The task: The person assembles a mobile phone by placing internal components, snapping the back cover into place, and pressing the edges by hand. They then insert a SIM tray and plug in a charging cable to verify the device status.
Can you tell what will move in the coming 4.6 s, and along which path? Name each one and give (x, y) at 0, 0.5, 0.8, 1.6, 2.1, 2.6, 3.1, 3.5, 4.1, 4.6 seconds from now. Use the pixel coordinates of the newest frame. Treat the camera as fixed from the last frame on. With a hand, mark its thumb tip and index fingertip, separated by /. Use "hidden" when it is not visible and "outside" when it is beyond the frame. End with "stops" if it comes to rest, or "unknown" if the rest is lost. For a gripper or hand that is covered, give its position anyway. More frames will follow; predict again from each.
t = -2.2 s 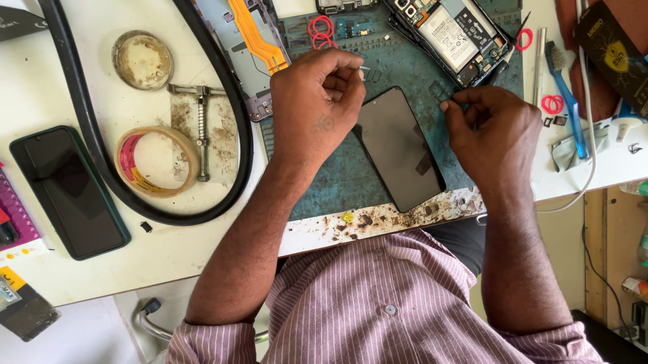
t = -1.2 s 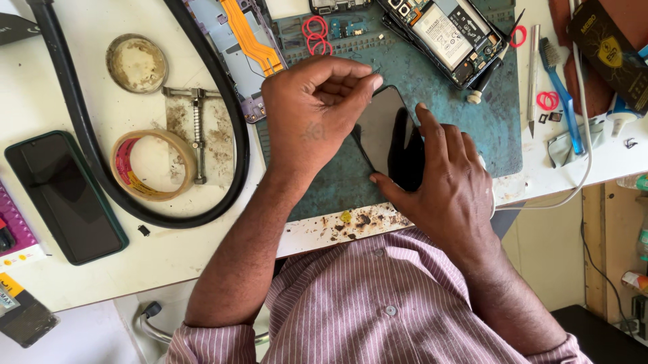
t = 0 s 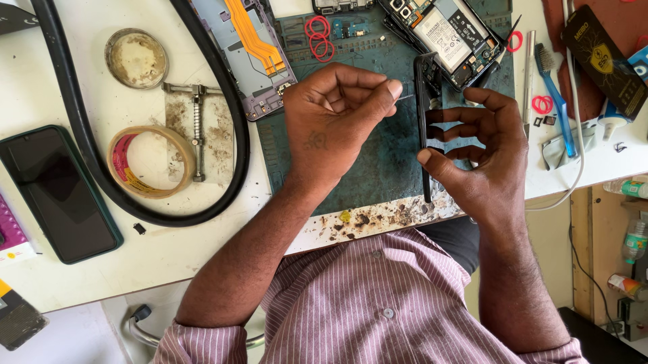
black smartphone: (423, 128) (429, 124) (434, 123) (433, 123) (442, 115) (442, 118) (423, 135) (420, 145) (416, 141) (415, 129)
dark SIM tray: (405, 92) (410, 87) (420, 83) (414, 83) (413, 86) hidden hidden hidden hidden hidden
left hand: (391, 89)/(384, 84) (392, 91)/(394, 76) (405, 100)/(407, 93) (401, 97)/(403, 90) (400, 103)/(402, 96) (409, 111)/(413, 95) (402, 112)/(411, 67) (400, 105)/(400, 71) (392, 103)/(399, 61) (386, 102)/(396, 57)
right hand: (421, 155)/(469, 95) (428, 152)/(474, 93) (433, 149)/(480, 92) (433, 148)/(482, 91) (431, 149)/(487, 93) (434, 153)/(491, 93) (426, 170)/(467, 98) (425, 173)/(455, 105) (420, 170)/(451, 102) (410, 164)/(455, 100)

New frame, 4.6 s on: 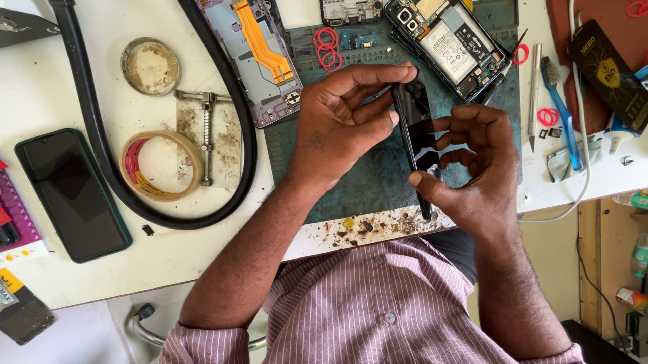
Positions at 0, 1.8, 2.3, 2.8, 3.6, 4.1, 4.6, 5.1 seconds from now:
black smartphone: (417, 142) (447, 143) stops
blue smartphone with teal screen: hidden hidden outside outside (427, 31) (403, 35) (404, 46) (399, 41)
silver SIM tray with blue edge: hidden (380, 86) (364, 68) (364, 66) (348, 67) (331, 53) stops
left hand: (390, 114)/(401, 73) (373, 94)/(373, 83) (347, 93)/(359, 67) (349, 98)/(356, 74) (334, 80)/(334, 55) (319, 73)/(317, 67) (321, 74)/(320, 70) (322, 70)/(322, 65)
right hand: (412, 175)/(457, 115) (506, 111)/(533, 50) outside outside (431, 84)/outside (406, 84)/outside (405, 93)/(405, 6) (396, 95)/outside

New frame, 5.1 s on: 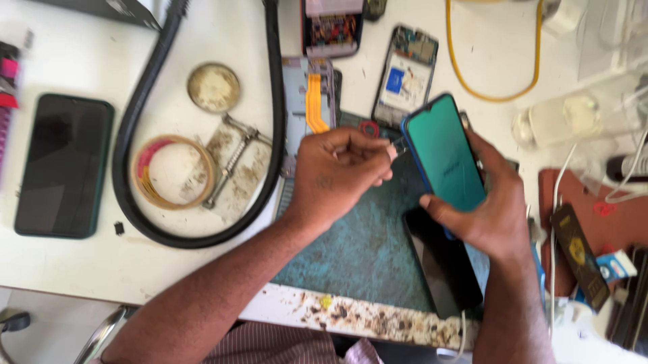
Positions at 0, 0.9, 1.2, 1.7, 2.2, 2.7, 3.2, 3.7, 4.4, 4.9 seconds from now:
blue smartphone with teal screen: (446, 162) (484, 167) (522, 171) (510, 203) (493, 198) (480, 201) (469, 202) (474, 189) (514, 224) (549, 217)
silver SIM tray with blue edge: (399, 147) (410, 167) (430, 171) hidden hidden hidden hidden hidden hidden hidden
left hand: (389, 154)/(388, 151) (410, 174)/(400, 139) (432, 179)/(429, 120) (435, 164)/(444, 130) (422, 159)/(438, 119) (410, 159)/(425, 126) (414, 158)/(426, 111) (418, 164)/(432, 149) (433, 158)/(439, 142) (450, 193)/(469, 168)
right hand: (429, 199)/(467, 131) (461, 218)/(481, 132) (478, 221)/(495, 130) (457, 233)/(487, 155) (446, 225)/(491, 147) (435, 227)/(487, 151) (427, 221)/(484, 149) (475, 202)/(488, 142) (576, 205)/(465, 164) (582, 186)/(493, 163)

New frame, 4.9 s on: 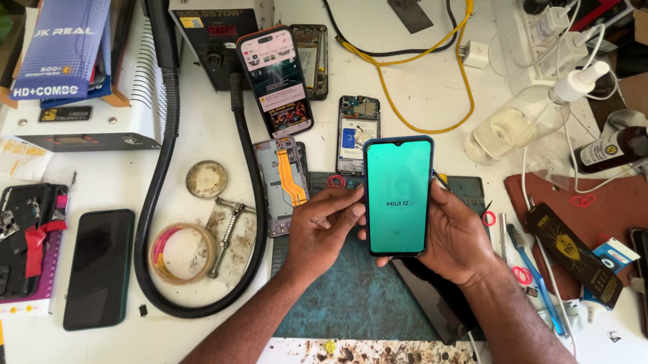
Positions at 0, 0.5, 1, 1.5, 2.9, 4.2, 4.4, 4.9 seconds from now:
black smartphone: (437, 298) (437, 298) (437, 298) (437, 298) (430, 269) (415, 244) (413, 243) (407, 244)
blue smartphone with teal screen: (398, 196) (387, 173) (451, 143) (465, 108) (431, 130) stops
left hand: (360, 210)/(366, 190) (387, 225)/(356, 162) (380, 218)/(363, 168) (390, 216)/(391, 209) (381, 215)/(391, 208) (396, 239)/(405, 197) (382, 220)/(389, 190) (375, 221)/(389, 196)
right hand: (436, 177)/(381, 183) (443, 175)/(378, 169) (433, 187)/(427, 150) (461, 120)/(452, 120) (427, 304)/(465, 247) (405, 279)/(444, 230) (427, 266)/(437, 235) (431, 271)/(426, 236)

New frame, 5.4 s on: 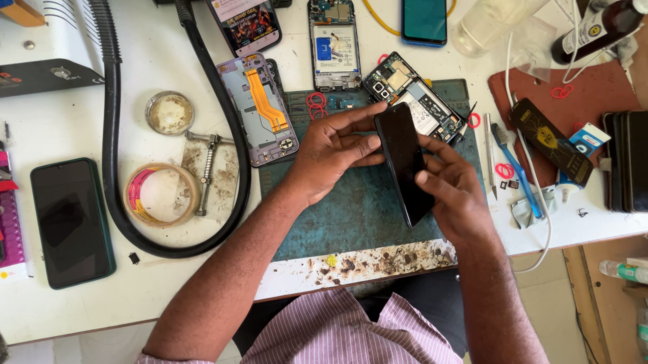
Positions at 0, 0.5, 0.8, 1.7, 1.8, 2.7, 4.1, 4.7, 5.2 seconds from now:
black smartphone: (404, 164) (407, 163) (406, 164) (414, 155) (405, 152) (378, 139) (372, 133) (373, 136) (374, 139)
white charging cable: (547, 248) (547, 248) (547, 248) (547, 248) (547, 248) (531, 252) (519, 245) stops
left hand: (376, 142)/(382, 106) (384, 149)/(388, 103) (386, 152)/(388, 99) (388, 156)/(397, 125) (386, 156)/(390, 127) (375, 142)/(375, 106) (380, 150)/(357, 101) (383, 156)/(362, 107) (383, 160)/(367, 112)
right hand: (419, 178)/(415, 140) (396, 194)/(414, 141) (391, 192)/(417, 140) (386, 191)/(437, 139) (390, 195)/(436, 136) (404, 213)/(413, 199) (408, 205)/(428, 214) (408, 210)/(424, 220) (408, 212)/(421, 223)

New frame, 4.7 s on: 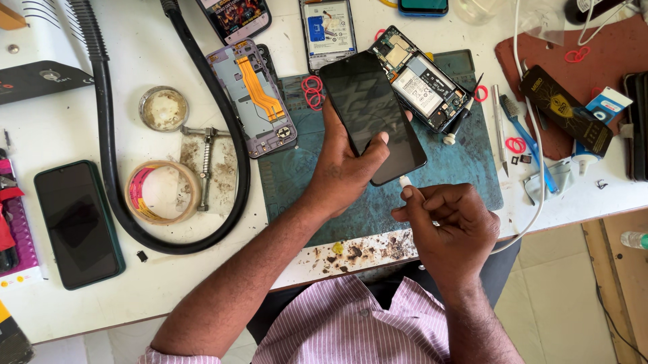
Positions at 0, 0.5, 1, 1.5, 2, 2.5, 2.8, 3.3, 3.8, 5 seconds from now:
black smartphone: (373, 118) (373, 121) (371, 109) (355, 102) (354, 102) (372, 109) (394, 120) stops
left hand: (383, 139)/(358, 87) (384, 143)/(364, 92) (382, 135)/(361, 85) (301, 105)/(384, 90) (303, 110)/(384, 93) (324, 104)/(396, 94) (353, 111)/(380, 104) (353, 113)/(380, 109) stops
right hand: (412, 195)/(429, 204) (412, 197)/(426, 207) (409, 192)/(425, 202) (398, 186)/(412, 192) (395, 185)/(413, 195) (424, 165)/(418, 146) (431, 171)/(423, 147) (433, 175)/(424, 151) stops

